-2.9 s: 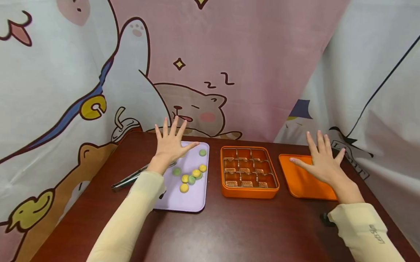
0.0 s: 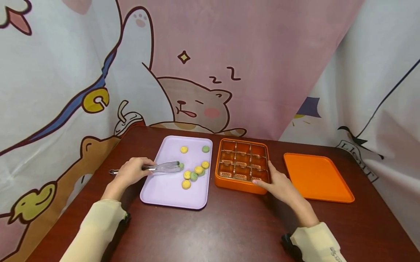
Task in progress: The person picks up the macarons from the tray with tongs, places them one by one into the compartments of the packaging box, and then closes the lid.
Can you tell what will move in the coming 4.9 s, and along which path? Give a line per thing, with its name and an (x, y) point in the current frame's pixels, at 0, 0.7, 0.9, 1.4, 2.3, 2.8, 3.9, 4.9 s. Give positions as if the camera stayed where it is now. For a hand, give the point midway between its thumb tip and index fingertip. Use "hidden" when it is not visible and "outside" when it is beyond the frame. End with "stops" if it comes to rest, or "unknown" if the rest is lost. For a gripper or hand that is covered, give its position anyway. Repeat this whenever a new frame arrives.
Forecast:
metal tongs: (151, 168) (155, 165) (158, 164) (159, 165) (166, 158) (177, 157) (195, 156) (210, 157)
green macaron: (180, 166) (186, 167) (186, 167) (185, 165) (191, 156) (201, 154) (220, 153) (235, 157)
left hand: (158, 169) (164, 167) (167, 166) (166, 167) (174, 161) (184, 158) (203, 157) (218, 159)

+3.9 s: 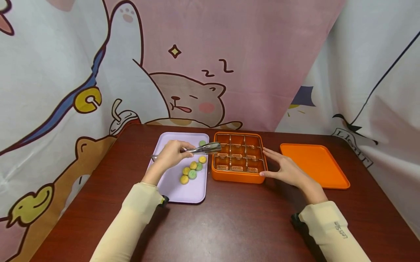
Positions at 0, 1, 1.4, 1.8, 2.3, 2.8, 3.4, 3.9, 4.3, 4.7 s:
metal tongs: (190, 151) (206, 152) (212, 153) (217, 154) (223, 156) (227, 159) (225, 156) (216, 154) (208, 154) (199, 155)
green macaron: (216, 148) (231, 151) (237, 152) (242, 153) (248, 155) (253, 170) stops
left hand: (199, 153) (214, 154) (220, 155) (225, 156) (230, 158) (235, 161) (232, 158) (223, 155) (214, 155) (207, 156)

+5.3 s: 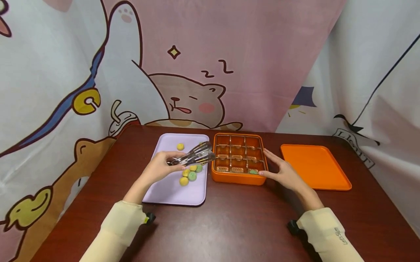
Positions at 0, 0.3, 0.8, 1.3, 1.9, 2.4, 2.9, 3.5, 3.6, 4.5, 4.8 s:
metal tongs: (182, 160) (177, 162) (166, 167) (161, 171) (155, 176) (156, 180) (157, 182) (157, 182) (157, 182) (158, 178) (160, 176)
yellow macaron: (184, 181) (184, 181) (184, 181) (184, 181) (184, 181) (184, 181) (184, 181) (183, 180) (184, 179) (184, 175) (187, 173)
left hand: (190, 162) (185, 164) (173, 169) (168, 172) (163, 178) (164, 183) (164, 185) (164, 186) (164, 185) (165, 181) (167, 180)

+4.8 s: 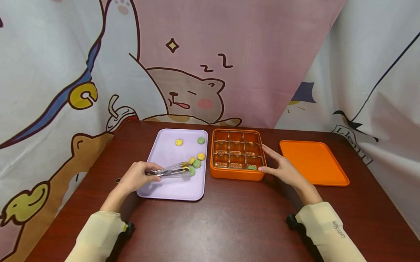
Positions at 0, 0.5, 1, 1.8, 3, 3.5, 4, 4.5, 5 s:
metal tongs: (158, 172) (163, 170) (169, 166) (185, 159) (202, 157) (207, 157) stops
yellow macaron: (185, 169) (190, 166) (196, 161) (211, 153) (228, 153) (233, 153) (236, 155) (236, 156) (235, 166)
left hand: (166, 176) (170, 174) (177, 169) (193, 161) (209, 159) (215, 160) stops

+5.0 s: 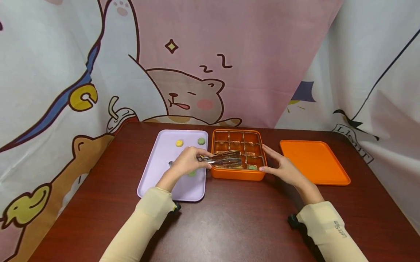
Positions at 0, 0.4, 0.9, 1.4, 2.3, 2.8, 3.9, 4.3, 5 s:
metal tongs: (210, 159) (209, 157) (196, 154) (181, 157) (163, 163) (158, 167) (154, 172) stops
left hand: (217, 162) (216, 160) (202, 156) (188, 159) (170, 165) (166, 169) (162, 174) stops

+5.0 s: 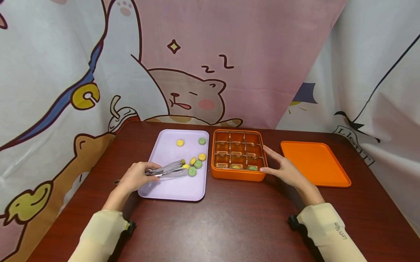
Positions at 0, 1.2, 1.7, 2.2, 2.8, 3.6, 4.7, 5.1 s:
metal tongs: (156, 172) (158, 168) (163, 164) (170, 161) (183, 160) (191, 160) (185, 156) (178, 157)
yellow macaron: (185, 167) (184, 164) (189, 160) (197, 157) (209, 156) (217, 157) (221, 167) (221, 167)
left hand: (164, 175) (165, 171) (170, 166) (179, 163) (190, 162) (199, 163) (192, 158) (185, 159)

